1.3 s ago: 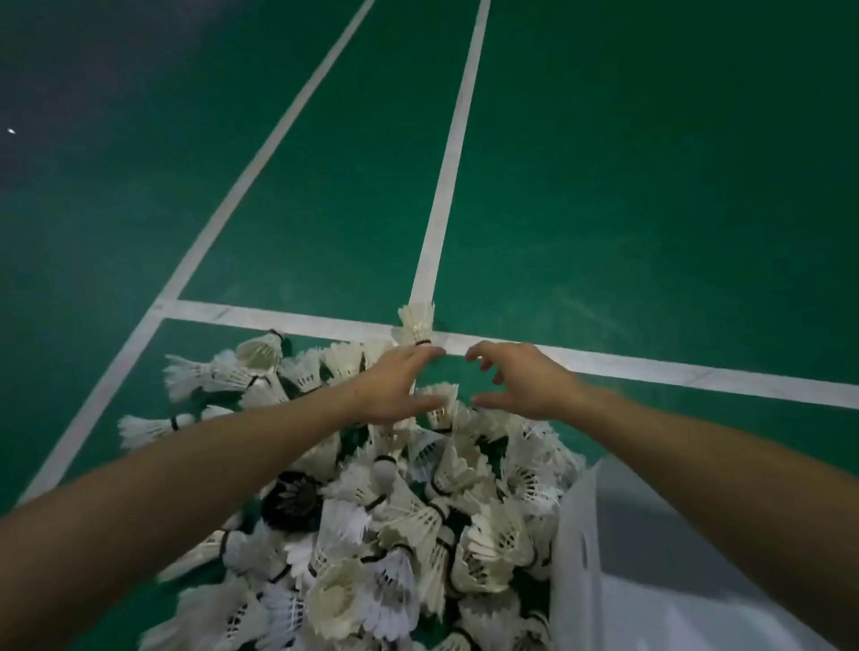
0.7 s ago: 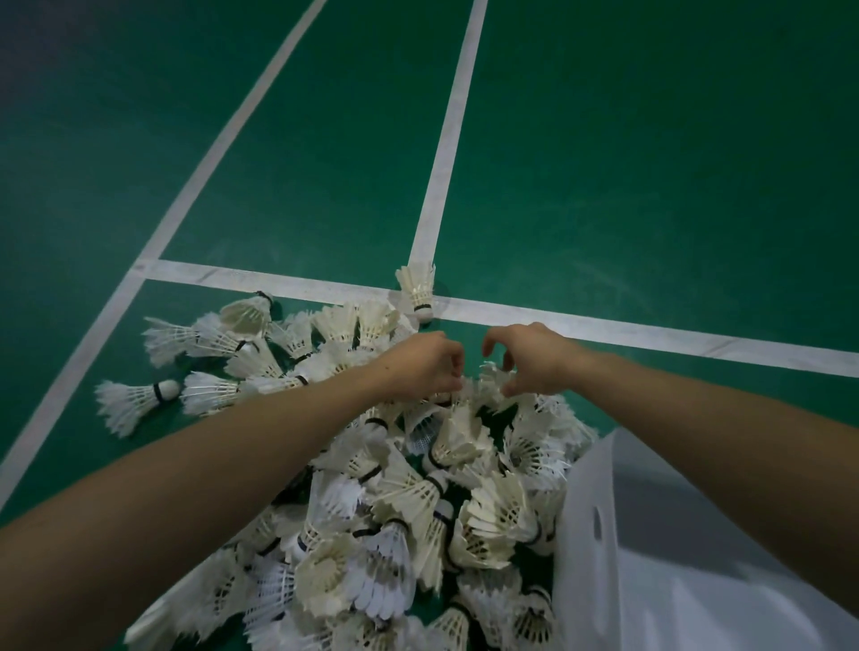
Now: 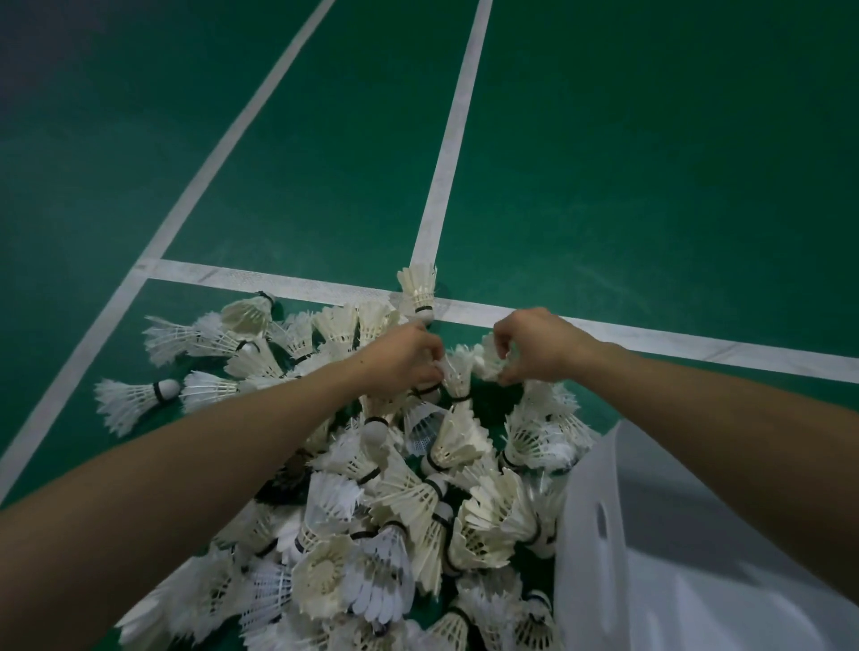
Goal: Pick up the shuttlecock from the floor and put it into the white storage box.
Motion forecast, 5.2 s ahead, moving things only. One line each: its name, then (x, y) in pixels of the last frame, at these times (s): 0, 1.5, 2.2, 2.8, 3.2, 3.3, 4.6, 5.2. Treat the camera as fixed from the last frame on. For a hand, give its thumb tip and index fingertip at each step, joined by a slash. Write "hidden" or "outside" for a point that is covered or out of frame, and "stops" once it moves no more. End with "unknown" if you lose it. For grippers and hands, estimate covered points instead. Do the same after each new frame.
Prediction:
white feather shuttlecock: (490, 358) (666, 541) (617, 505) (613, 517) stops
white feather shuttlecock: (424, 376) (782, 362) (711, 356) (833, 563) (840, 620) (844, 612) (657, 515) (667, 524)
white feather shuttlecock: hidden (715, 412) (657, 405) (740, 558) (776, 578) (786, 577) (725, 458) (770, 518)
left hand: (446, 372)/(441, 364) (724, 365)/(701, 359) (661, 364)/(646, 360) (759, 524)/(764, 519) (784, 565)/(796, 544) (793, 564)/(805, 544) (689, 469)/(736, 394) (729, 534)/(805, 468)
right hand: (496, 378)/(502, 358) (675, 566)/(667, 490) (608, 535)/(627, 469) outside (815, 618)/(815, 455) (798, 632)/(801, 461) (639, 536)/(659, 498) (689, 553)/(697, 485)

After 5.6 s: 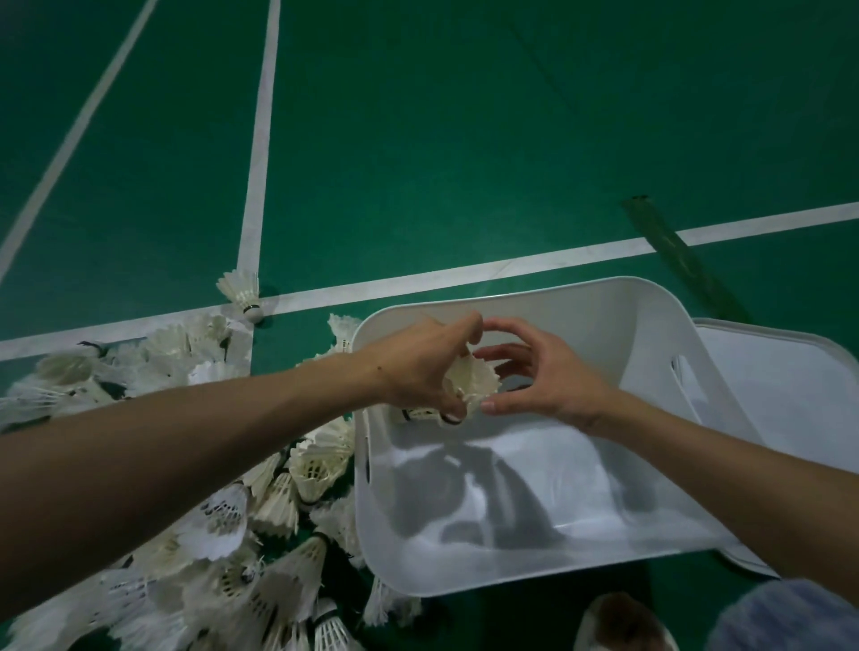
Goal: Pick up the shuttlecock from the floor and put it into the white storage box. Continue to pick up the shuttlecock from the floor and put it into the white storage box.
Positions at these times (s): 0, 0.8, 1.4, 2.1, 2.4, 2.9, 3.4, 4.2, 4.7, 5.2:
white feather shuttlecock: (420, 412) (453, 398) (446, 394) (443, 392) (425, 409) stops
white feather shuttlecock: (468, 381) (495, 395) (480, 393) (479, 391) (483, 419) stops
white feather shuttlecock: (351, 339) (351, 339) (351, 339) (351, 339) (351, 339) (351, 339) (351, 339) (351, 289) (407, 270) (510, 318)
white feather shuttlecock: (321, 376) (321, 376) (321, 376) (321, 376) (321, 376) (321, 376) (321, 376) (307, 357) (288, 332) (409, 276)
cream feather shuttlecock: hidden hidden hidden hidden hidden (287, 402) (287, 402) (287, 402) (284, 362) (393, 341)
left hand: (468, 413)/(479, 338) (447, 417)/(442, 388) (430, 414)/(450, 376) (434, 417)/(434, 395) (447, 403)/(442, 351) (299, 333)/(298, 295) (308, 379)/(323, 342) (286, 361)/(321, 340) (269, 353)/(286, 311) (384, 322)/(411, 248)
right hand: (480, 413)/(475, 331) (507, 415)/(501, 371) (486, 417)/(485, 373) (485, 417)/(485, 368) (499, 405)/(501, 355) (335, 313)/(343, 287) (347, 329)/(329, 300) (358, 292)/(338, 262) (419, 296)/(407, 243) (520, 350)/(522, 304)

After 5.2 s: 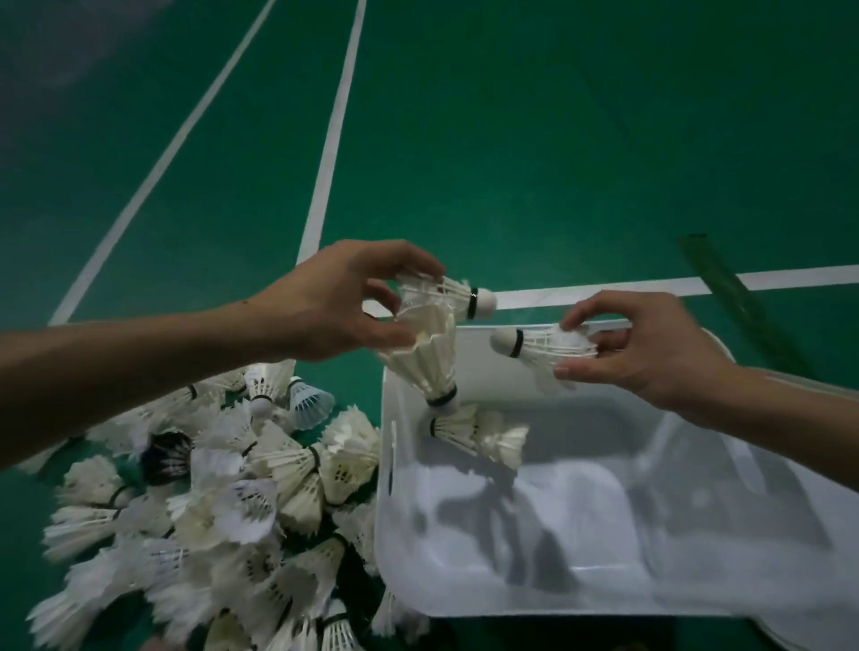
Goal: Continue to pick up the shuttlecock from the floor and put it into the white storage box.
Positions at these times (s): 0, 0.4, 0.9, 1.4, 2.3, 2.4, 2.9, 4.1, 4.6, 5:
white feather shuttlecock: (544, 346) (570, 447) (544, 437) (536, 444) (528, 418) (531, 425) stops
white feather shuttlecock: (448, 298) (498, 412) (486, 400) (489, 397) (498, 394) (501, 395) (509, 387) (497, 400) (508, 400) (551, 413)
cream feather shuttlecock: (427, 357) (477, 453) (477, 440) (475, 440) (485, 441) (487, 442) (513, 435) (550, 419) stops
left hand: (420, 339)/(452, 271) (475, 430)/(503, 391) (467, 423)/(488, 385) (468, 421)/(485, 380) (480, 420)/(495, 375) (482, 421)/(497, 376) (499, 422)/(504, 369) (487, 403)/(497, 384) (498, 395)/(510, 372) (535, 419)/(547, 384)
right hand: (551, 379)/(557, 334) (571, 456)/(573, 426) (538, 450)/(555, 418) (529, 419)/(551, 383) (523, 449)/(533, 392) (528, 446)/(537, 390) (522, 465)/(529, 393) (540, 439)/(558, 402) (553, 445)/(566, 390) (574, 458)/(563, 383)

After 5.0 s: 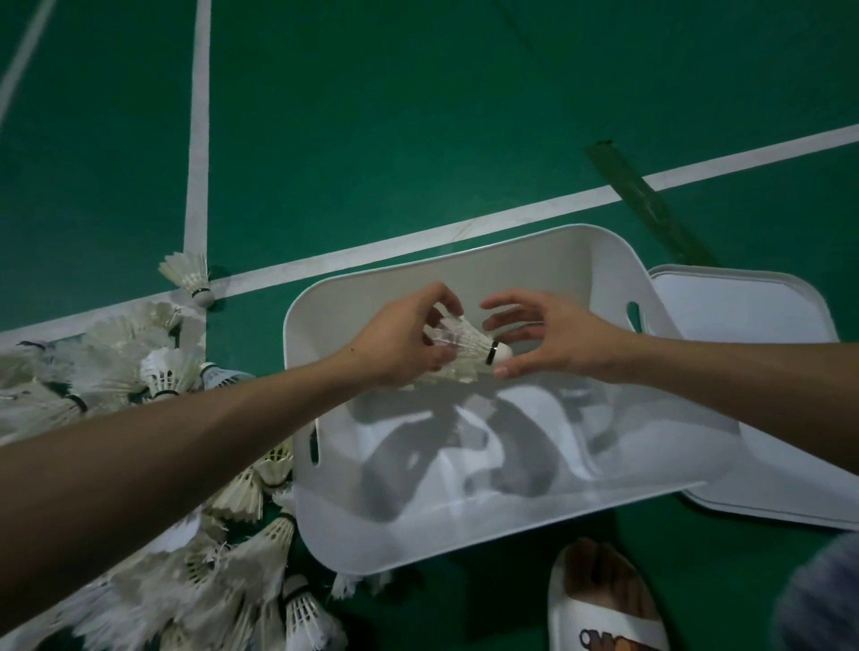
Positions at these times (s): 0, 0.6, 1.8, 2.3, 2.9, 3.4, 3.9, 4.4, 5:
white feather shuttlecock: (470, 342) (544, 345) (514, 338) (509, 341) (497, 343) (500, 347) (506, 353) stops
left hand: (457, 352)/(463, 313) (441, 383)/(494, 316) (418, 364)/(484, 328) (410, 375)/(482, 335) (408, 370)/(474, 332) (411, 372)/(474, 323) (424, 337)/(436, 308) (204, 292)/(208, 272) (138, 310)/(134, 284)
right hand: (496, 381)/(480, 309) (543, 348)/(527, 297) (510, 343)/(516, 321) (512, 354)/(512, 315) (500, 360)/(508, 313) (499, 366)/(502, 310) (493, 334)/(500, 304) (262, 268)/(261, 236) (188, 288)/(172, 247)

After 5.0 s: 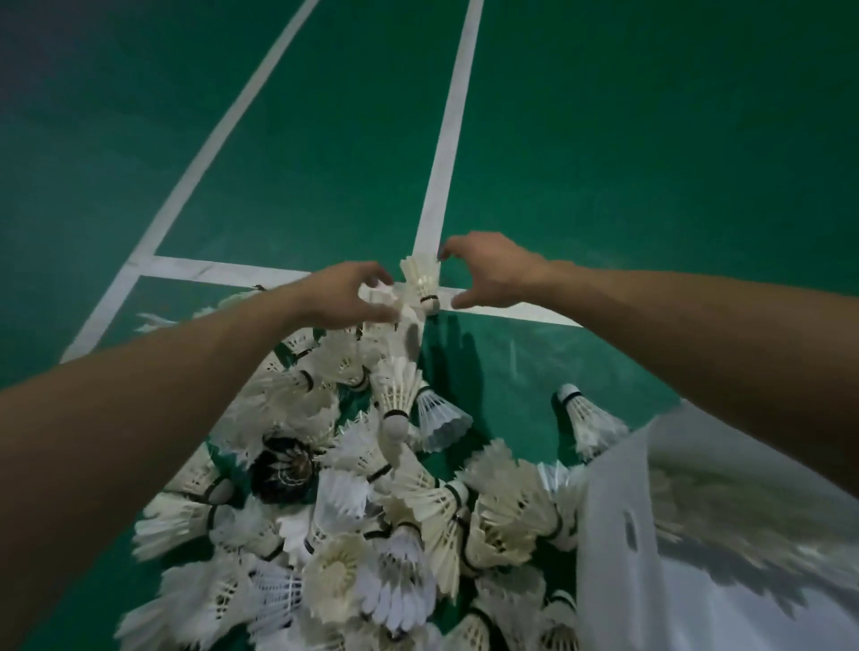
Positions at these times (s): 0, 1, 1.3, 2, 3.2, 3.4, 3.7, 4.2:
white feather shuttlecock: (421, 282) (511, 271) (659, 263) outside (843, 533) (834, 523) (822, 515) (846, 526)
white feather shuttlecock: (385, 306) (430, 322) (543, 303) outside (692, 539) (691, 539) (687, 555) (723, 567)
bluish-white plastic shuttlecock: (439, 417) (476, 383) (498, 356) (451, 330) stops
left hand: (399, 314)/(393, 279) (430, 313)/(459, 259) (541, 297)/(558, 269) outside (746, 538)/(849, 514) (744, 534)/(854, 504) (734, 539)/(838, 504) (758, 549)/(829, 494)
right hand: (448, 305)/(441, 253) (518, 282)/(510, 244) (664, 292)/(661, 238) outside outside/(844, 488) (854, 554)/(832, 483) outside/(828, 481) outside

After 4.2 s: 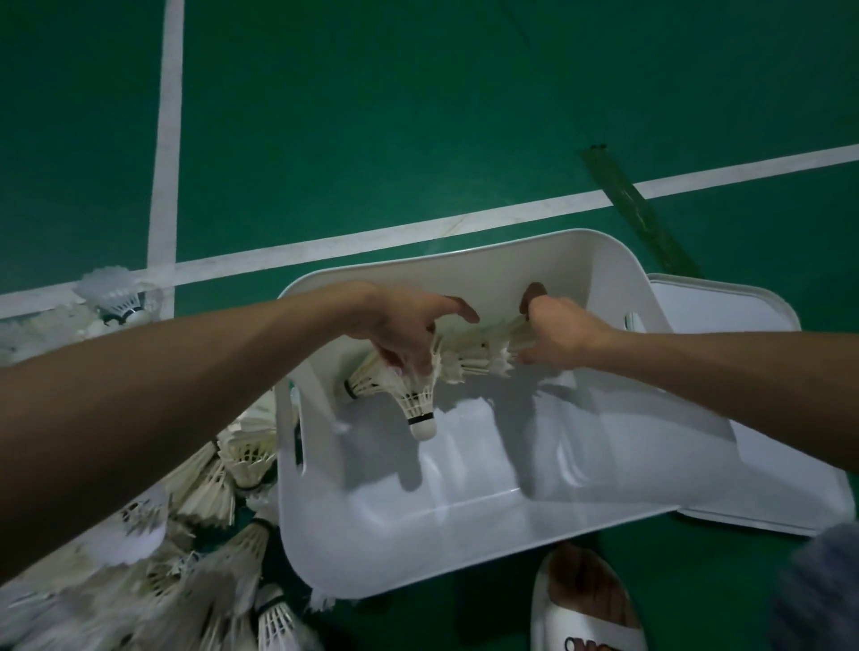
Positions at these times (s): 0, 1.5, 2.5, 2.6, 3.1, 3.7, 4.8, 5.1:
white feather shuttlecock: (515, 338) (551, 383) (554, 347) (557, 350) (548, 332) (546, 317) (523, 351) (528, 352)
white feather shuttlecock: (415, 397) (447, 379) (424, 374) (421, 374) (414, 377) (411, 375) (394, 406) (381, 410)
left hand: (427, 373)/(476, 317) (490, 375)/(541, 310) (468, 355)/(523, 305) (465, 357)/(520, 308) (462, 359)/(523, 312) (460, 356)/(524, 323) (442, 392)/(484, 368) (422, 395)/(457, 385)
right hand: (518, 355)/(532, 323) (536, 398)/(543, 332) (553, 335)/(554, 332) (548, 329)/(550, 336) (529, 308)/(539, 310) (541, 286)/(546, 297) (537, 349)/(526, 355) (526, 339)/(527, 335)

